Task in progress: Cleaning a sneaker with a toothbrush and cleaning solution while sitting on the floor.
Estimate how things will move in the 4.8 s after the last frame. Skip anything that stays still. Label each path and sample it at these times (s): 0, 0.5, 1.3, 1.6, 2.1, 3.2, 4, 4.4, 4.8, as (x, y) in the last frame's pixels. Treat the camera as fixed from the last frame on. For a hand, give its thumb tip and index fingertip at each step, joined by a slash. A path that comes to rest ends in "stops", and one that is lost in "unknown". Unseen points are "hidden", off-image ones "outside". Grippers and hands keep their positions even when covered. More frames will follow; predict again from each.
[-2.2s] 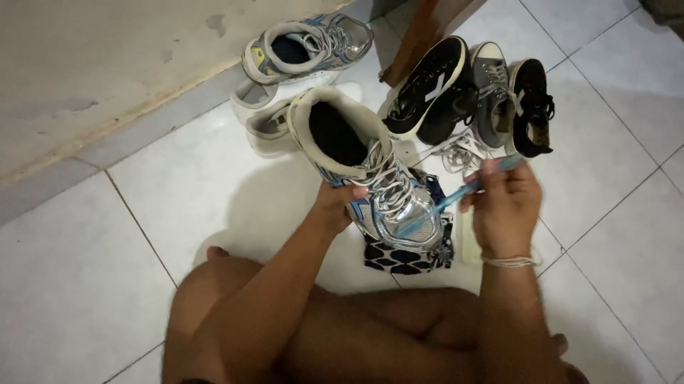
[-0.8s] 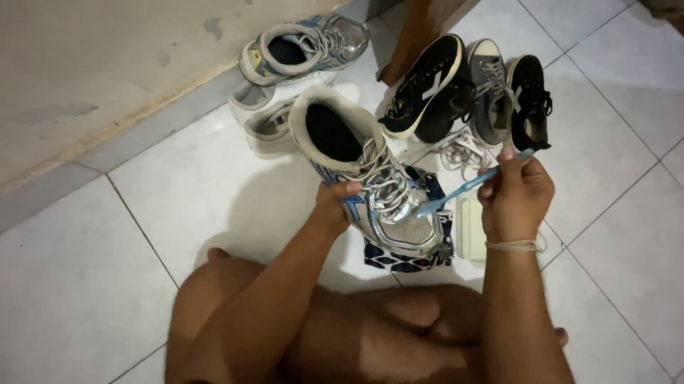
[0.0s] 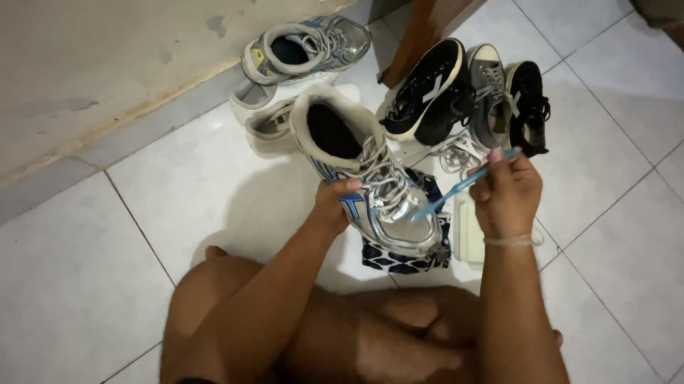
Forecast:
blue toothbrush: (465, 185) (452, 189) (439, 203) (447, 197) (441, 200) (453, 189) (440, 194) (440, 195) (454, 192)
right hand: (501, 147)/(501, 160) (484, 146)/(491, 158) (466, 161)/(473, 171) (477, 158)/(482, 169) (469, 158)/(475, 169) (482, 153)/(490, 170) (467, 156)/(474, 168) (468, 156)/(473, 166) (486, 156)/(488, 167)

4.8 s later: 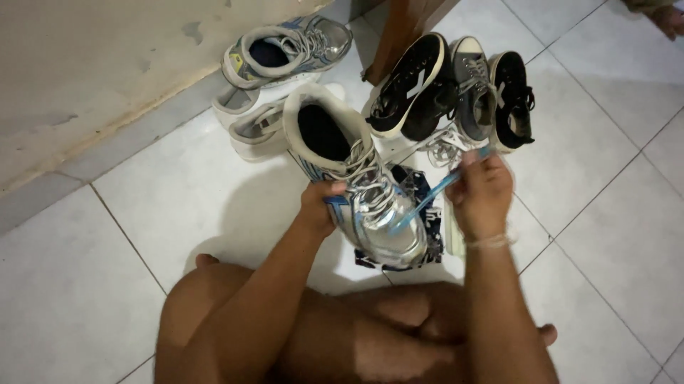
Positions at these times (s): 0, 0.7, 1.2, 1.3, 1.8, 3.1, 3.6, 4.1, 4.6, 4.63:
blue toothbrush: (440, 189) (437, 191) (426, 196) (443, 184) (427, 194) (450, 185) (447, 188) (422, 197) (416, 203) (415, 204)
right hand: (471, 152)/(473, 162) (466, 152)/(470, 164) (456, 156)/(460, 170) (483, 144)/(486, 157) (458, 155)/(462, 169) (489, 152)/(489, 168) (479, 152)/(479, 163) (443, 161)/(452, 169) (440, 169)/(446, 178) (449, 164)/(454, 175)

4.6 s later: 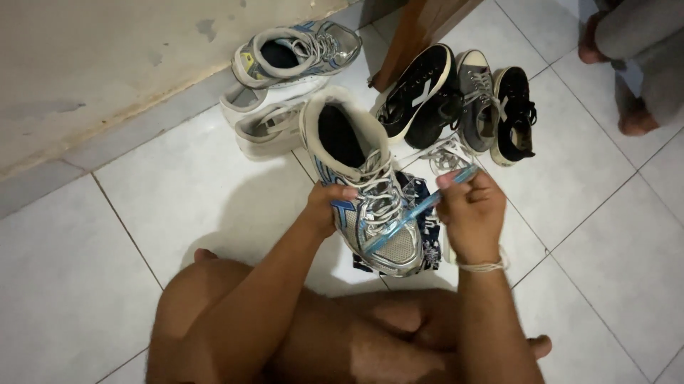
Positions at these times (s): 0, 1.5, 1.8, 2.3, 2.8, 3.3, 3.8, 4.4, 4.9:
silver and blue running sneaker: (360, 182) (366, 188) (364, 186) (365, 187) (362, 181) (356, 176) (333, 164) (312, 154) (312, 154)
blue toothbrush: (422, 208) (433, 203) (452, 189) (436, 210) (436, 212) (436, 204) (438, 188) (417, 204) (433, 184)
left hand: (356, 198)/(358, 169) (358, 208)/(360, 173) (361, 209)/(358, 170) (361, 208)/(360, 168) (354, 202)/(352, 166) (357, 194)/(345, 155) (340, 180)/(321, 149) (324, 171)/(302, 147) (330, 171)/(305, 148)
right hand: (457, 170)/(462, 181) (449, 157)/(452, 168) (484, 142)/(484, 155) (444, 172)/(453, 179) (451, 182)/(460, 183) (456, 177)/(466, 183) (462, 165)/(473, 179) (440, 200)/(437, 210) (455, 181)/(459, 189)

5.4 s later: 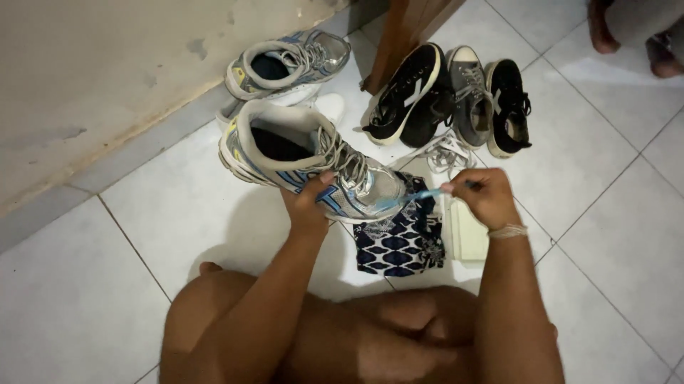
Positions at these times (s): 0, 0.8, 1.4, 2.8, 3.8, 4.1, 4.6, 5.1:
blue toothbrush: (425, 194) (402, 204) (399, 195) (379, 195) (377, 196) (378, 193) (381, 191) (395, 204)
left hand: (331, 180)/(300, 153) (347, 181)/(314, 150) (334, 168)/(298, 146) (354, 163)/(303, 149) (353, 157)/(322, 149) (356, 161)/(320, 148) (360, 157)/(329, 150) (346, 159)/(317, 150)
right hand: (445, 187)/(451, 193) (422, 197)/(427, 203) (415, 196)/(417, 210) (396, 204)/(394, 208) (389, 209)/(386, 217) (386, 208)/(391, 215) (385, 201)/(395, 210) (407, 215)/(414, 224)

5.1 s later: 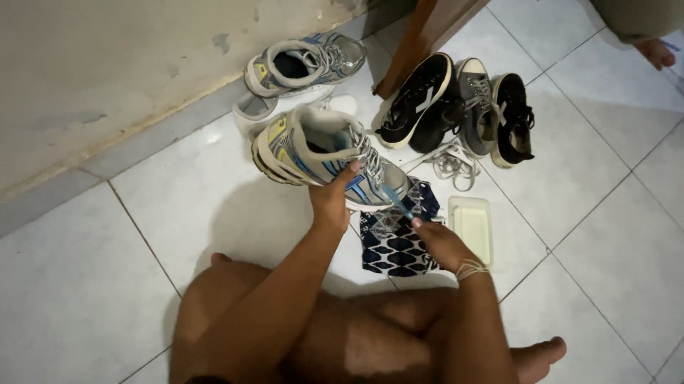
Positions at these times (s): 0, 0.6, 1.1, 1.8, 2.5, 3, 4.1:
silver and blue running sneaker: (325, 156) (323, 155) (323, 155) (335, 158) (340, 164) (349, 170) (387, 198)
blue toothbrush: (402, 207) (398, 211) (393, 204) (410, 210) (391, 215) (400, 226) (429, 218)
left hand: (360, 160)/(330, 150) (357, 155)/(327, 146) (363, 136)/(324, 160) (359, 144)/(328, 158) (342, 133)/(330, 151) (342, 124)/(336, 158) (384, 158)/(372, 192)
right hand: (414, 218)/(418, 228) (412, 223)/(418, 234) (406, 218)/(408, 238) (423, 225)/(428, 253) (402, 226)/(397, 238) (416, 236)/(415, 250) (440, 226)/(437, 230)

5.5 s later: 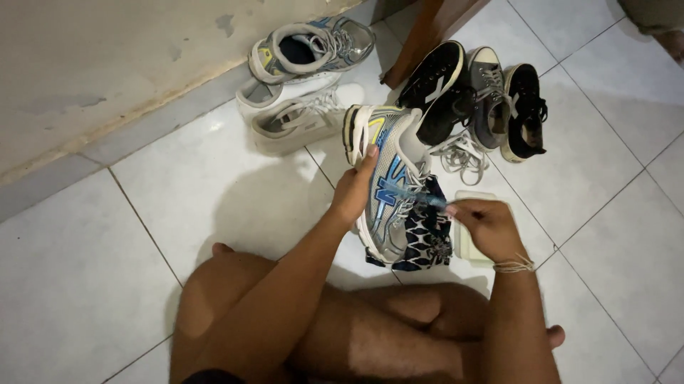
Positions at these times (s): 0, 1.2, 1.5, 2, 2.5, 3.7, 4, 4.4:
silver and blue running sneaker: (387, 181) (404, 177) (402, 178) (404, 172) (401, 172) (403, 161) (408, 159) (409, 160)
blue toothbrush: (435, 202) (469, 203) (450, 212) (451, 212) (429, 226) (426, 221) (436, 214) (440, 212)
left hand: (384, 144)/(373, 176) (379, 164)/(396, 172) (385, 165)/(399, 163) (385, 169)/(388, 153) (392, 157)/(375, 144) (383, 167)/(378, 133) (390, 174)/(381, 137) (392, 182)/(386, 143)
right hand: (452, 212)/(449, 213) (493, 233)/(499, 226) (472, 233)/(469, 231) (473, 230)/(471, 226) (454, 239)/(450, 228) (449, 232)/(448, 224) (457, 224)/(460, 219) (464, 225)/(464, 219)

